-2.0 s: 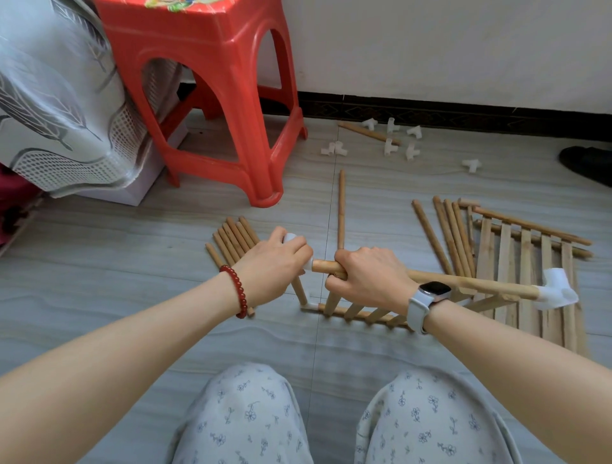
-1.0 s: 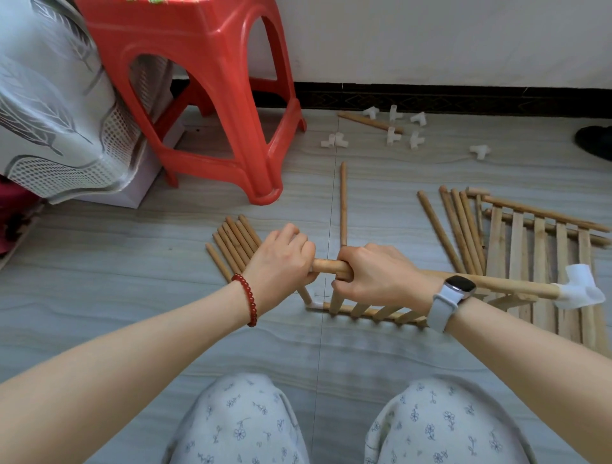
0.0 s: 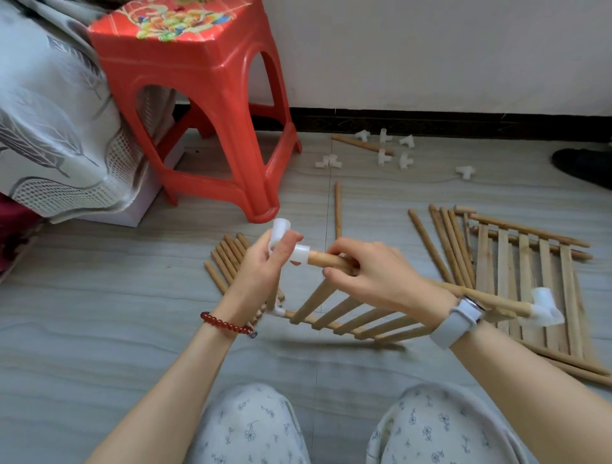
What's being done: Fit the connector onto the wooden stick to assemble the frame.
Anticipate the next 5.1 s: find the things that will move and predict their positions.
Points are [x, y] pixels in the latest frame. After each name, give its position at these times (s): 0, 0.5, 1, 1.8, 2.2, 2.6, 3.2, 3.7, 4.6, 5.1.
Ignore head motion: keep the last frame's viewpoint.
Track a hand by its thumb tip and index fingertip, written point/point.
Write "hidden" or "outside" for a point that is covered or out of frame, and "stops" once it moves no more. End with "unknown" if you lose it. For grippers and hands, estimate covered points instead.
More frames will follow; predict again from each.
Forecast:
slatted wooden shelf frame: [382, 308] [357, 266] [322, 282] [317, 287] [322, 286] [319, 283] [315, 286] [383, 276] [402, 299] [392, 295]
white three-way plastic connector: [285, 244] [351, 168] [433, 238] [461, 269] [468, 263] [467, 261] [436, 266] [354, 216] [289, 293] [291, 285]
left hand: [298, 229]/[306, 240] [335, 186]/[342, 175] [422, 260]/[394, 266] [419, 279]/[405, 274] [425, 280]/[411, 278] [421, 276]/[405, 273] [433, 290]/[391, 281] [347, 191]/[355, 244] [278, 254]/[277, 258] [287, 244]/[297, 258]
right hand: [324, 265]/[324, 264] [378, 209]/[367, 210] [425, 222]/[424, 247] [443, 277]/[435, 260] [453, 276]/[445, 233] [453, 274]/[449, 235] [427, 277]/[426, 227] [392, 237]/[376, 223] [296, 292]/[302, 282] [334, 287]/[353, 287]

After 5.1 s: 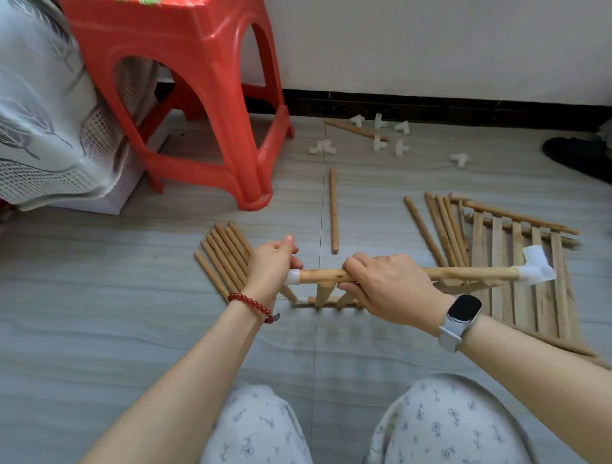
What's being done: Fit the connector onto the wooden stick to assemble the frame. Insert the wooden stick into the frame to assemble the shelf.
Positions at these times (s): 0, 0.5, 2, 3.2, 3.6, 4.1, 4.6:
slatted wooden shelf frame: [402, 287] [407, 284] [349, 298] [360, 280] [364, 299] [344, 430] [347, 405]
white three-way plastic connector: [292, 276] [291, 267] [294, 229] [287, 218] [262, 222] [267, 256] [172, 329]
white three-way plastic connector: hidden hidden [429, 349] [453, 333] [526, 427] outside hidden
long wooden stick: [425, 231] [425, 231] [425, 231] [442, 212] [470, 199] [500, 376] [532, 347]
left hand: [289, 233]/[299, 248] [291, 225]/[299, 244] [356, 278]/[352, 249] [365, 269]/[364, 229] [392, 208]/[375, 182] [375, 282]/[352, 231] [407, 265]/[391, 232]
right hand: [341, 279]/[359, 278] [339, 272]/[359, 273] [412, 260]/[412, 244] [433, 196]/[425, 202] [418, 187]/[410, 188] [383, 278]/[380, 278] [454, 255]/[445, 222]

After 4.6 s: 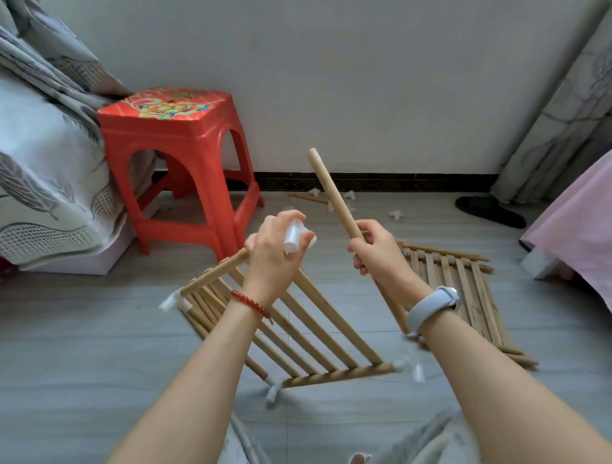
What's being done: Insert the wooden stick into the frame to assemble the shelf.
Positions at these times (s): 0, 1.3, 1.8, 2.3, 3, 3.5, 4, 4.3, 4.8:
slatted wooden shelf frame: [292, 325] [376, 337] [375, 333] [378, 335] [373, 352] [368, 357] [352, 356] [349, 353] [356, 364]
white three-way plastic connector: [173, 302] [308, 355] [305, 351] [308, 355] hidden hidden hidden hidden hidden
white three-way plastic connector: [409, 364] [500, 319] [492, 317] [476, 312] [469, 312] [468, 313] [461, 317] [504, 278] [472, 319]
long wooden stick: [360, 241] [423, 283] [398, 280] [380, 276] [361, 309] [355, 315] [349, 313] stops
left hand: [314, 229]/[307, 216] [320, 263]/[319, 256] [318, 264]/[320, 264] [363, 279]/[356, 271] [449, 304]/[450, 298] [440, 323]/[431, 294] [418, 323]/[409, 308] [415, 322]/[408, 309] [429, 320]/[413, 314]
right hand: [351, 236]/[346, 221] [371, 273]/[363, 268] [354, 274]/[342, 266] [456, 312]/[461, 300] [481, 296]/[464, 297] [464, 295]/[459, 301] [457, 320]/[451, 312] [487, 277]/[484, 272] [470, 322]/[458, 301]

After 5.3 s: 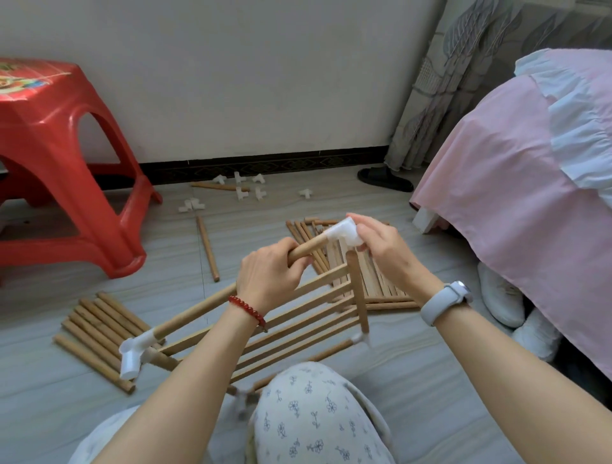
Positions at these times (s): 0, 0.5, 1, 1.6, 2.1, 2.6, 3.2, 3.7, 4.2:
slatted wooden shelf frame: [282, 330] [250, 319] [226, 346] [234, 345] [235, 351] stops
white three-way plastic connector: [243, 397] [272, 364] hidden hidden hidden [286, 377] [286, 374] hidden hidden
white three-way plastic connector: [345, 232] [246, 233] [124, 325] [130, 315] [134, 323] [141, 328] [137, 326] [122, 331] [71, 321]
long wooden stick: [237, 288] [185, 333] [130, 382] [131, 377] [133, 381] [136, 391] [134, 383] [134, 388] [137, 375]
left hand: [311, 250]/[301, 254] [242, 206]/[238, 248] [114, 307]/[129, 317] [112, 290]/[117, 323] [113, 296]/[121, 328] [117, 296]/[129, 330] [130, 292]/[142, 310] [130, 351]/[141, 282] [78, 315]/[79, 307]
right hand: [355, 223]/[343, 213] [265, 239]/[255, 233] [145, 327]/[162, 315] [157, 316]/[164, 311] [163, 311]/[170, 309] [163, 320]/[168, 316] stops

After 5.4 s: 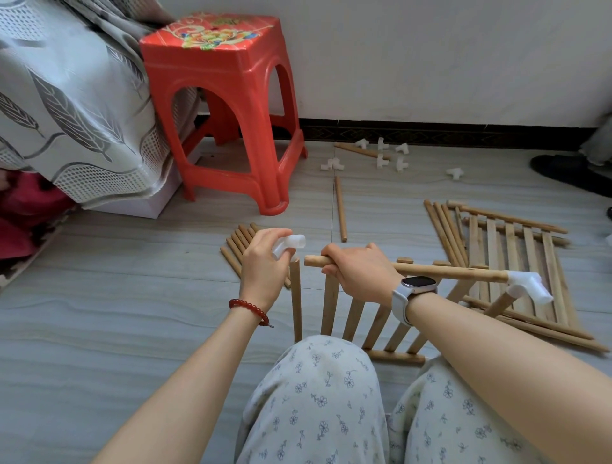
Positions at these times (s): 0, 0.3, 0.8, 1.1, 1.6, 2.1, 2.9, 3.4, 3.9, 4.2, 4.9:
slatted wooden shelf frame: [381, 314] [380, 315] [381, 313] [382, 314] [381, 314] [380, 310] [376, 293] [375, 290] [362, 288] [369, 303] [375, 309]
white three-way plastic connector: hidden hidden hidden hidden hidden [431, 346] [410, 314] [418, 322] [430, 323] [434, 323] [438, 320]
white three-way plastic connector: [289, 245] [300, 250] [294, 258] [290, 264] [293, 262] [291, 271] [302, 253] [302, 239] [295, 225] [302, 242] [308, 249]
long wooden stick: [296, 301] [297, 304] [296, 306] [294, 308] [293, 308] [294, 308] [301, 275] [297, 276] [306, 285] [312, 294] [313, 301]
left hand: [289, 246]/[289, 230] [296, 253]/[298, 232] [289, 262]/[294, 242] [290, 268]/[293, 248] [286, 251]/[293, 241] [300, 237]/[312, 247] [310, 230]/[314, 243] [295, 210]/[303, 223] [297, 228]/[296, 227] [300, 244]/[300, 242] [258, 273]/[238, 280]
right hand: [321, 261]/[323, 259] [321, 261]/[324, 259] [323, 260]/[325, 258] [323, 258]/[325, 258] [322, 262]/[326, 259] [335, 245]/[343, 259] [341, 232]/[350, 246] [338, 227]/[346, 237] [365, 250]/[361, 228] [397, 281]/[403, 264] [365, 289]/[365, 275]

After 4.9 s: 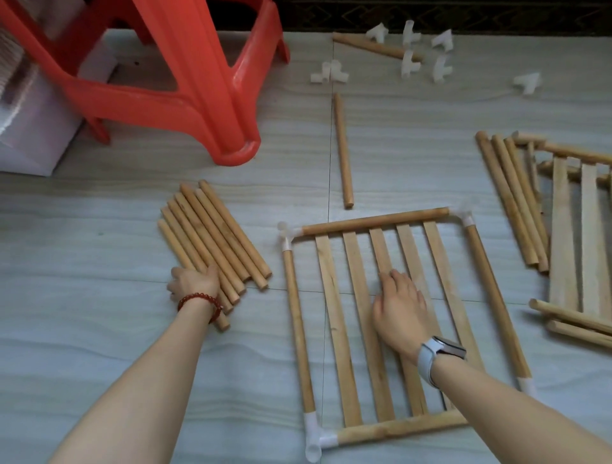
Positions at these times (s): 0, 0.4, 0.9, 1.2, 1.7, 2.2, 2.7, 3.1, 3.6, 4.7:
short wooden stick: [204, 252] [193, 247] [336, 232] [486, 179] [570, 155] [548, 166] [541, 160] stops
short wooden stick: [196, 258] [197, 262] [324, 244] [336, 196] [350, 140] [362, 145] [325, 192] [278, 174] [217, 199] [261, 192]
short wooden stick: [191, 271] [197, 286] [303, 257] [321, 215] [355, 190] [370, 186] [328, 223] [326, 205] [356, 221] [364, 226]
left hand: [214, 266]/[183, 277] [215, 271]/[199, 283] [323, 271]/[317, 261] [338, 217]/[327, 220] [355, 179]/[358, 182] [371, 170]/[375, 174] [335, 228]/[338, 220] [289, 201]/[292, 214] [259, 196]/[267, 215] [282, 202]/[275, 223]
right hand: [382, 293]/[382, 268] [381, 297]/[381, 273] [325, 225]/[325, 232] [474, 166]/[455, 185] [542, 150]/[537, 158] [518, 166]/[510, 169] [370, 200]/[363, 183] [327, 176]/[324, 180] [372, 185]/[364, 191] [377, 195]/[372, 196]

